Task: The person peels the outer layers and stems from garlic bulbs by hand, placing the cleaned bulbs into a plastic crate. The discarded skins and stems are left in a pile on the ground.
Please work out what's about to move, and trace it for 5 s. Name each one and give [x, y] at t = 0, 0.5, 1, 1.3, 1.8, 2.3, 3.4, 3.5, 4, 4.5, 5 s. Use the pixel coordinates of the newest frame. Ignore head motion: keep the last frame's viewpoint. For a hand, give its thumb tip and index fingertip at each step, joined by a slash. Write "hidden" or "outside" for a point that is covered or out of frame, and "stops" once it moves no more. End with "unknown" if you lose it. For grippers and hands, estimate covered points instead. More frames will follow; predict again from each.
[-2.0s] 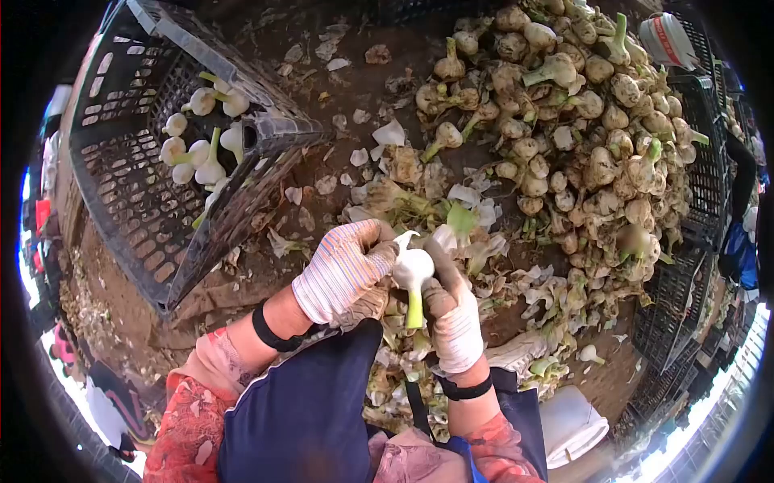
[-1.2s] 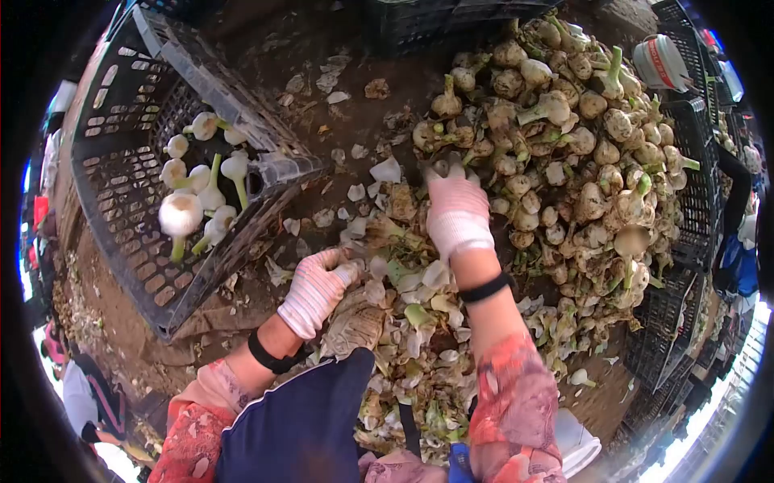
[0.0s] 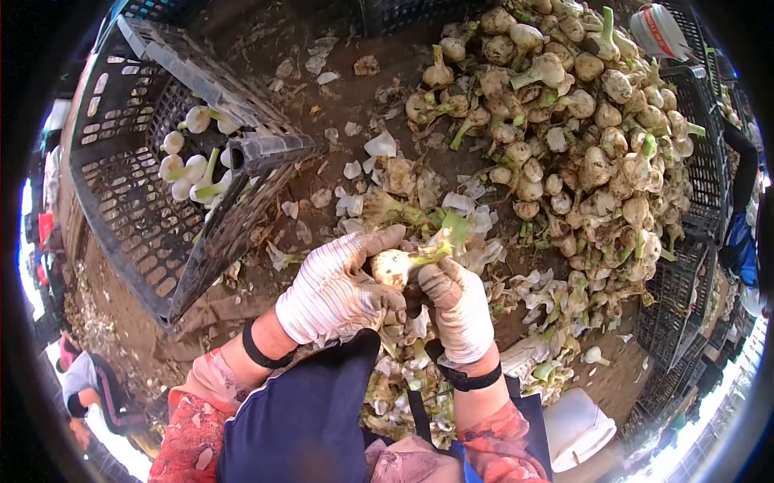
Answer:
garlic bulb with green stem: [392, 267] [390, 278] [388, 274] [407, 308] [420, 283] [421, 281] [410, 271] [413, 278] [423, 277] [423, 288] [427, 291]
left hand: [403, 310]/[397, 239] [395, 290]/[401, 248] [401, 304]/[408, 249] [414, 342]/[431, 250] [401, 299]/[407, 272] [392, 289]/[398, 276] [383, 262]/[385, 266] [375, 249]/[377, 250] [400, 295]/[410, 257] [388, 253]/[390, 254] [369, 226]/[373, 245]
right hand: [422, 271]/[405, 268] [411, 275]/[402, 261] [416, 289]/[416, 274] [415, 270]/[419, 253] [418, 297]/[429, 262] [418, 293]/[426, 264] [414, 295]/[413, 249] [416, 301]/[411, 263] [422, 303]/[408, 275] [441, 309]/[409, 293] [444, 312]/[412, 297]

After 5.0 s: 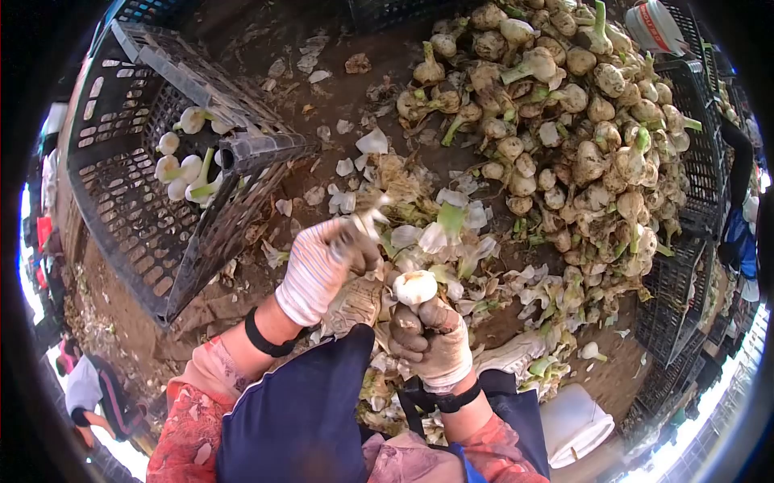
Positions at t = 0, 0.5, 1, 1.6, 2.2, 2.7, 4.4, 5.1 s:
garlic bulb with green stem: [415, 287] outside outside hidden hidden hidden hidden hidden
large garlic bulb with green stem: hidden hidden [377, 156] [406, 264] [422, 253] [438, 309] [206, 256] hidden
left hand: [357, 224]/[363, 243] [383, 248]/[389, 250] [366, 220]/[349, 167] [410, 293]/[434, 225] [424, 264]/[426, 244] [444, 342]/[451, 270] [368, 243]/[375, 231] [435, 274]/[437, 212]
right hand: [434, 308]/[402, 294] [521, 10]/outside [408, 156]/[397, 141] [426, 260]/[411, 233] [440, 283]/[444, 250] [446, 279]/[456, 255] [358, 361]/[356, 259] [441, 236]/[426, 210]

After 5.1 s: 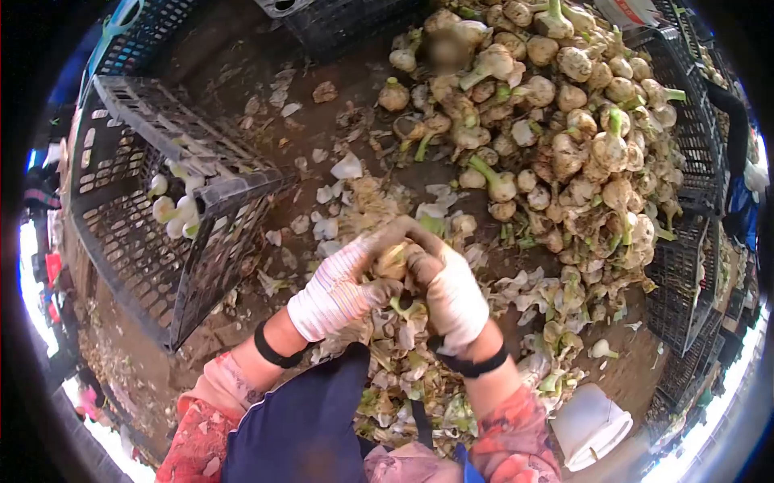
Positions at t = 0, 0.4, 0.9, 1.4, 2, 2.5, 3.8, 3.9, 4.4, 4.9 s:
small garlic bulb with pale green stem: [393, 262] [398, 285] [389, 302] [383, 288] [387, 307] [421, 314] [416, 298] [423, 302] [411, 309] [392, 313]
left hand: [399, 292]/[402, 230] [401, 313]/[405, 248] [403, 340]/[403, 265] [371, 260]/[378, 242] [390, 331]/[409, 277] [416, 338]/[430, 282] [384, 283]/[391, 284] [344, 241]/[358, 249] [398, 316]/[411, 257] [393, 321]/[415, 288]
right hand: [407, 254]/[395, 228] [402, 291]/[407, 264] [414, 308]/[402, 302] [401, 302]/[398, 289] [421, 303]/[432, 273] [427, 329]/[434, 282] [420, 323]/[411, 275] [429, 323]/[412, 275] [433, 328]/[401, 298] [406, 324]/[406, 301]

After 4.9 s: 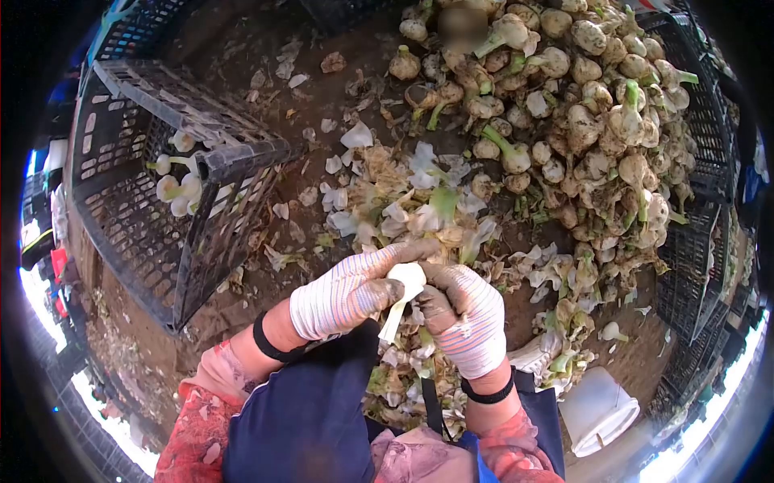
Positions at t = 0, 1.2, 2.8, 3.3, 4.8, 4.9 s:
small garlic bulb with pale green stem: [406, 281] [378, 233] hidden hidden hidden hidden
small garlic bulb with thin stem: [481, 186] [481, 186] [467, 233] [446, 249] [413, 260] [433, 253]
left hand: [410, 288]/[430, 256] [385, 239]/[390, 220] [468, 236]/[472, 144] [452, 286]/[469, 213] [439, 293]/[435, 214] [434, 269]/[433, 223]
right hand: [421, 294]/[421, 270] [408, 325]/[403, 302] [487, 242]/[479, 221] [463, 257]/[453, 237] [429, 251]/[429, 238] [432, 243]/[434, 229]

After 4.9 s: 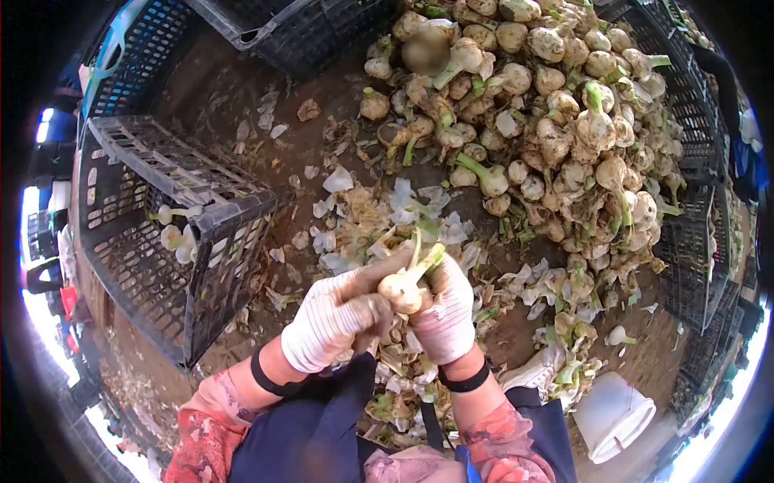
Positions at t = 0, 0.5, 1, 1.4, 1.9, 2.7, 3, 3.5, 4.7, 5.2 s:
small garlic bulb with thin stem: [402, 291] [380, 288] [397, 313] [414, 291] [407, 304] [399, 306] [396, 296] [415, 300] [407, 305] hidden
left hand: [397, 308]/[402, 263] [386, 309]/[393, 248] [405, 341]/[412, 267] [395, 319]/[405, 276] [384, 300]/[392, 282] [377, 296]/[385, 297] [376, 292]/[377, 286] [384, 304]/[386, 290] [396, 303]/[392, 267] [261, 100]/[308, 88]
right hand: [404, 281]/[405, 267] [411, 296]/[405, 274] [413, 268]/[418, 243] [416, 305]/[418, 269] [404, 318]/[410, 287] [403, 320]/[406, 284] [394, 309]/[391, 272] [412, 327]/[424, 250] [415, 331]/[419, 270] [496, 228]/[492, 207]

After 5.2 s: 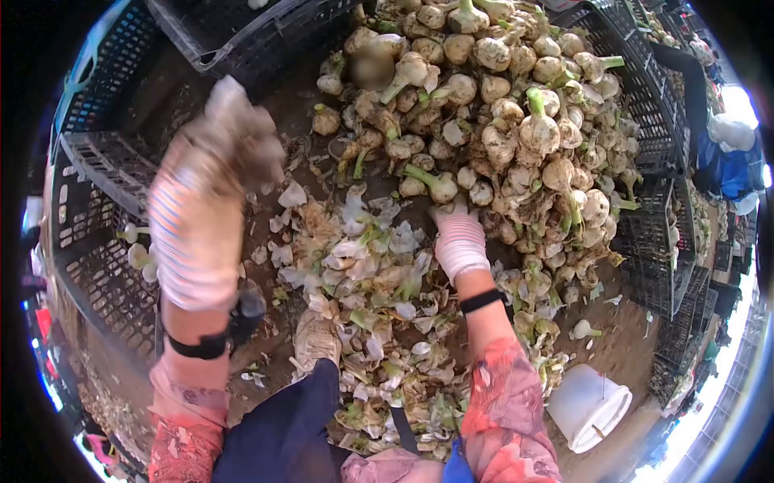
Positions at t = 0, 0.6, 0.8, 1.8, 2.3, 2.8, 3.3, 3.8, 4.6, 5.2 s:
garlic bulb with slender stem: [450, 209] [363, 289] [346, 287] [349, 306] [349, 304] [340, 305] [346, 323] [364, 301] [356, 307] [352, 305]
left hand: [212, 130]/[255, 114] [364, 323]/[361, 265] [358, 315]/[354, 262] [363, 343]/[361, 276] [365, 340]/[359, 281] [335, 295]/[355, 286] [355, 350]/[367, 295] [359, 324]/[351, 284] [334, 303]/[341, 303] [287, 256]/[299, 254]
right hand: [447, 234]/[442, 214] [393, 296]/[371, 280] [383, 300]/[391, 271] [366, 315]/[361, 290] [370, 313]/[363, 297] [360, 307]/[356, 288] [385, 283]/[381, 273] [365, 319]/[373, 276] [361, 320]/[366, 293] [355, 326]/[343, 292]

